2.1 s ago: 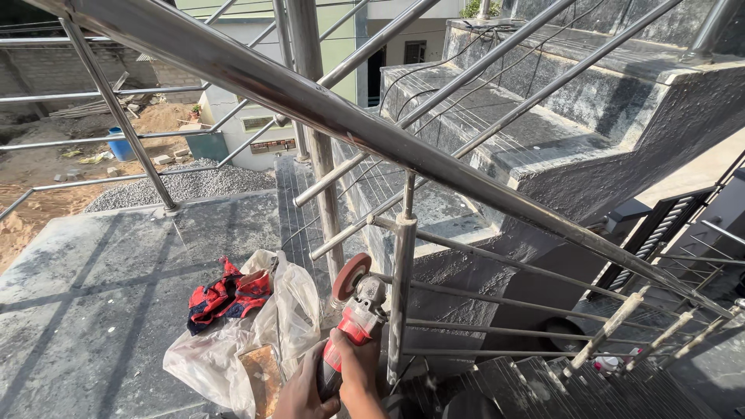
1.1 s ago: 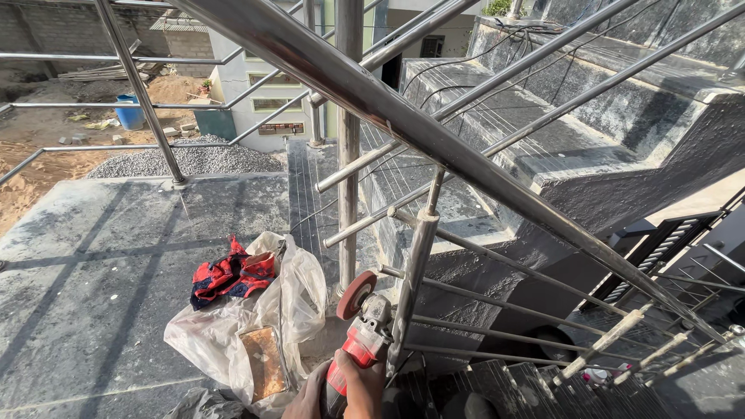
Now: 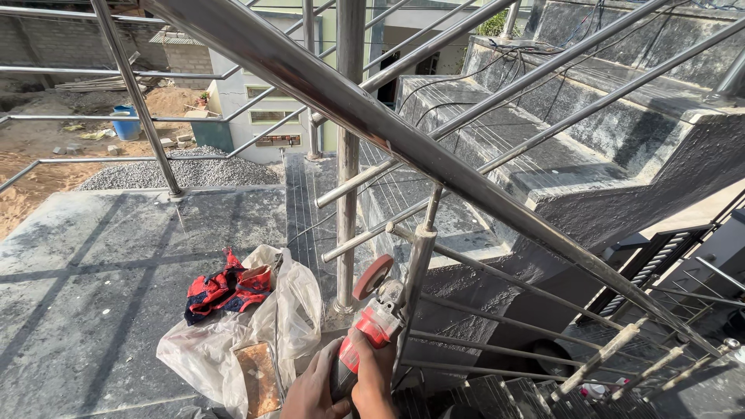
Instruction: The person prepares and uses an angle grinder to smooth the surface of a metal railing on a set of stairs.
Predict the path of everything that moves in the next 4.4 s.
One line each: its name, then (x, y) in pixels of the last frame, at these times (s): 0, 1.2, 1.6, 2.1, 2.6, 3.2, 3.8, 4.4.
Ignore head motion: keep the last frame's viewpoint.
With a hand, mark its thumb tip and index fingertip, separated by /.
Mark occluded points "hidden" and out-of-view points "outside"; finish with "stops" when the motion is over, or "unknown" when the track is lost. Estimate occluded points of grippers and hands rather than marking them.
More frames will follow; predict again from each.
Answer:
red angle grinder: (371, 324) (394, 303) (394, 317) (348, 305) (352, 306) (386, 276) (356, 301) (350, 317)
left hand: (348, 403)/(337, 333) (380, 374)/(359, 312) (382, 396)/(355, 334) (367, 367)/(334, 325) (369, 349)/(339, 310) (391, 336)/(369, 302) (349, 364)/(323, 314) (354, 369)/(331, 327)
right hand: (355, 331)/(370, 318) (372, 308)/(397, 292) (372, 329)/(392, 308) (328, 319)/(352, 302) (329, 318)/(361, 299) (363, 290)/(392, 284) (336, 311)/(352, 300) (332, 328)/(364, 313)

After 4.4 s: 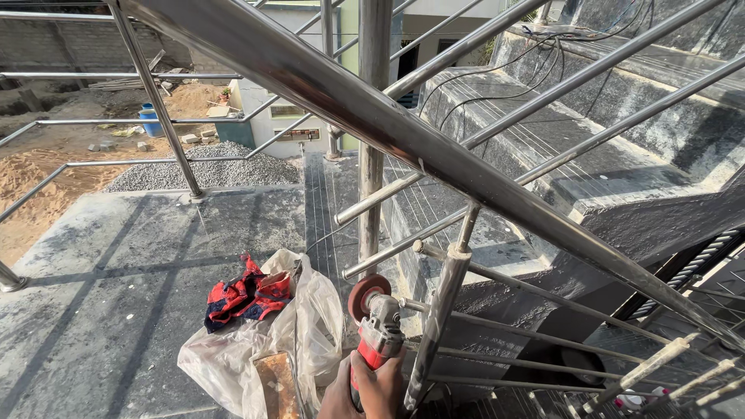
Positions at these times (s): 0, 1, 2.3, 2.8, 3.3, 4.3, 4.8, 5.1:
red angle grinder: (375, 340) (376, 348) (347, 345) (394, 413) (407, 404) (420, 411) (375, 395) (347, 332)
white plastic bag: (268, 343) (268, 343) (268, 343) (268, 343) (254, 342) (253, 329) (261, 331) (261, 331)
left hand: (380, 398)/(355, 349) (364, 405)/(345, 352) (323, 396)/(323, 341) (352, 342)/(337, 306) (184, 390)/(199, 361) (292, 319)/(291, 304) (300, 371)/(298, 351) (314, 383)/(314, 329)
right hand: (356, 353)/(390, 335) (365, 351)/(374, 338) (332, 348)/(351, 339) (379, 410)/(395, 392) (393, 401)/(409, 385) (403, 409)/(425, 389) (360, 402)/(376, 384) (333, 329)/(351, 323)

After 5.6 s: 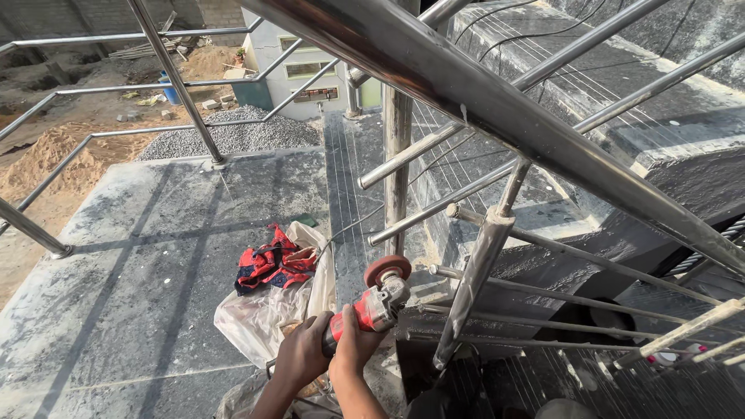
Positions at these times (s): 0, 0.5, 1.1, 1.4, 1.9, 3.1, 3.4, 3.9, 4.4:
red angle grinder: (365, 312) (368, 313) (351, 305) (361, 315) (352, 314) (370, 326) (365, 322) (384, 328) (395, 326)
left hand: (338, 345)/(333, 313) (332, 346)/(331, 314) (324, 331)/(319, 297) (323, 340)/(328, 307) (321, 345)/(320, 305) (329, 367)/(332, 327) (348, 377)/(333, 340) (424, 384)/(387, 362) (446, 376)/(408, 357)
right hand: (349, 306)/(382, 303) (351, 311)/(368, 305) (334, 303)/(353, 294) (345, 309)/(356, 305) (334, 309)/(351, 303) (356, 326)/(365, 321) (342, 330)/(364, 314) (371, 349)/(400, 330) (384, 347)/(410, 323)

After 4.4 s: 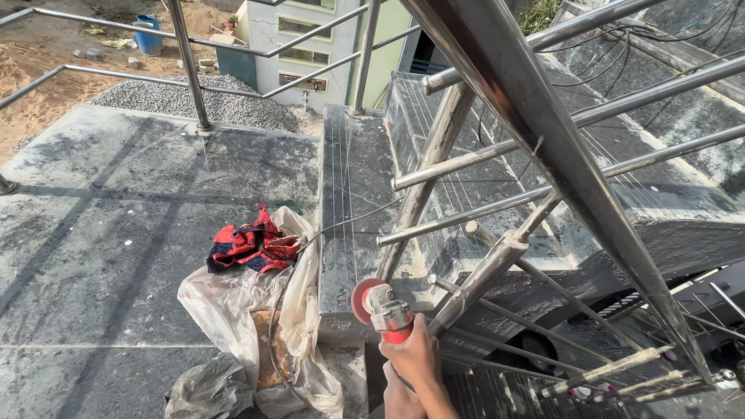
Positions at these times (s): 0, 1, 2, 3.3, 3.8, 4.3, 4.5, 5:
red angle grinder: (392, 321) (406, 307) (417, 302) (395, 324) (387, 315) (431, 270) stops
left hand: (434, 374)/(397, 352) (448, 360)/(413, 343) (458, 353)/(427, 333) (438, 376)/(406, 350) (419, 373)/(400, 348) (485, 347)/(454, 317) (517, 348)/(478, 304) (508, 352)/(489, 321)
right hand: (383, 340)/(409, 320) (395, 329)/(421, 310) (410, 320)/(439, 307) (384, 342)/(412, 322) (381, 342)/(407, 326) (416, 298)/(458, 283) (428, 297)/(466, 271) (429, 307)/(465, 279)

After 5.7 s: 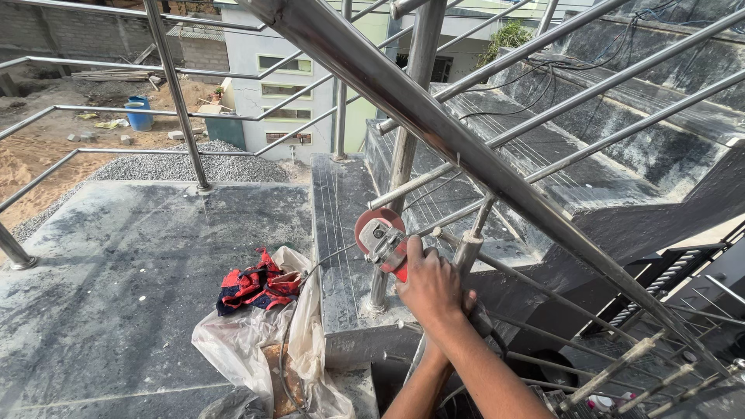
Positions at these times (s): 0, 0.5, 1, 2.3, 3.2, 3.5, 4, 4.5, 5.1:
red angle grinder: (395, 253) (399, 312) (386, 274) (369, 278) (329, 304) (360, 279) (366, 274) (364, 251) (373, 246)
left hand: (474, 306)/(461, 300) (405, 369)/(375, 329) (350, 316)/(351, 281) (338, 310)/(338, 274) (315, 360)/(295, 307) (321, 328)/(323, 285) (329, 317)/(332, 270) (356, 309)/(335, 263) (413, 301)/(398, 274)
right hand: (399, 278)/(416, 249) (380, 321)/(399, 299) (381, 271)/(379, 269) (360, 272)/(372, 268) (316, 306)/(336, 296) (351, 283)/(360, 275) (355, 268)/(365, 269) (344, 260)/(375, 245) (360, 264)/(410, 241)

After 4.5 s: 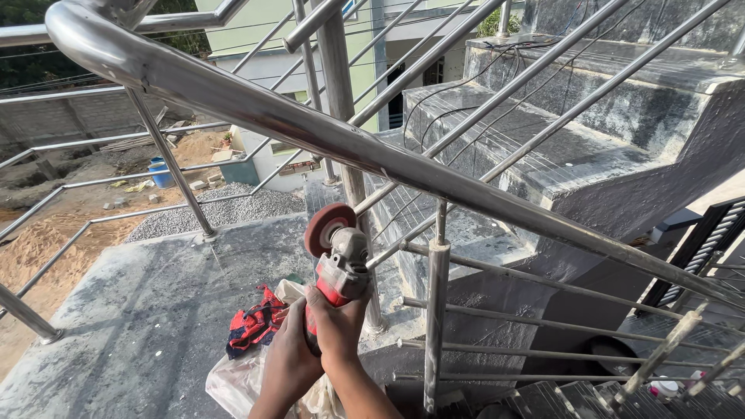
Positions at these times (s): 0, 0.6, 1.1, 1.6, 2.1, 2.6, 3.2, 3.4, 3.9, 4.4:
red angle grinder: (338, 277) (344, 270) (358, 259) (391, 246) (414, 243) (365, 273) (336, 298) (343, 302) (363, 244) (354, 238)
left hand: (336, 341)/(308, 295) (395, 322)/(377, 295) (436, 317)/(420, 293) (420, 311)/(379, 274) (414, 303)/(389, 263) (373, 326)/(346, 291) (366, 361)/(324, 334) (376, 357)/(332, 321) (325, 293)/(322, 248) (312, 294)/(325, 235)
right hand: (316, 291)/(350, 269) (332, 292)/(382, 258) (364, 283)/(393, 242) (370, 263)/(413, 250) (392, 244)/(433, 242) (343, 285)/(373, 271) (319, 319)/(346, 290) (321, 324)/(352, 296) (362, 241)/(349, 236) (366, 239)/(323, 240)

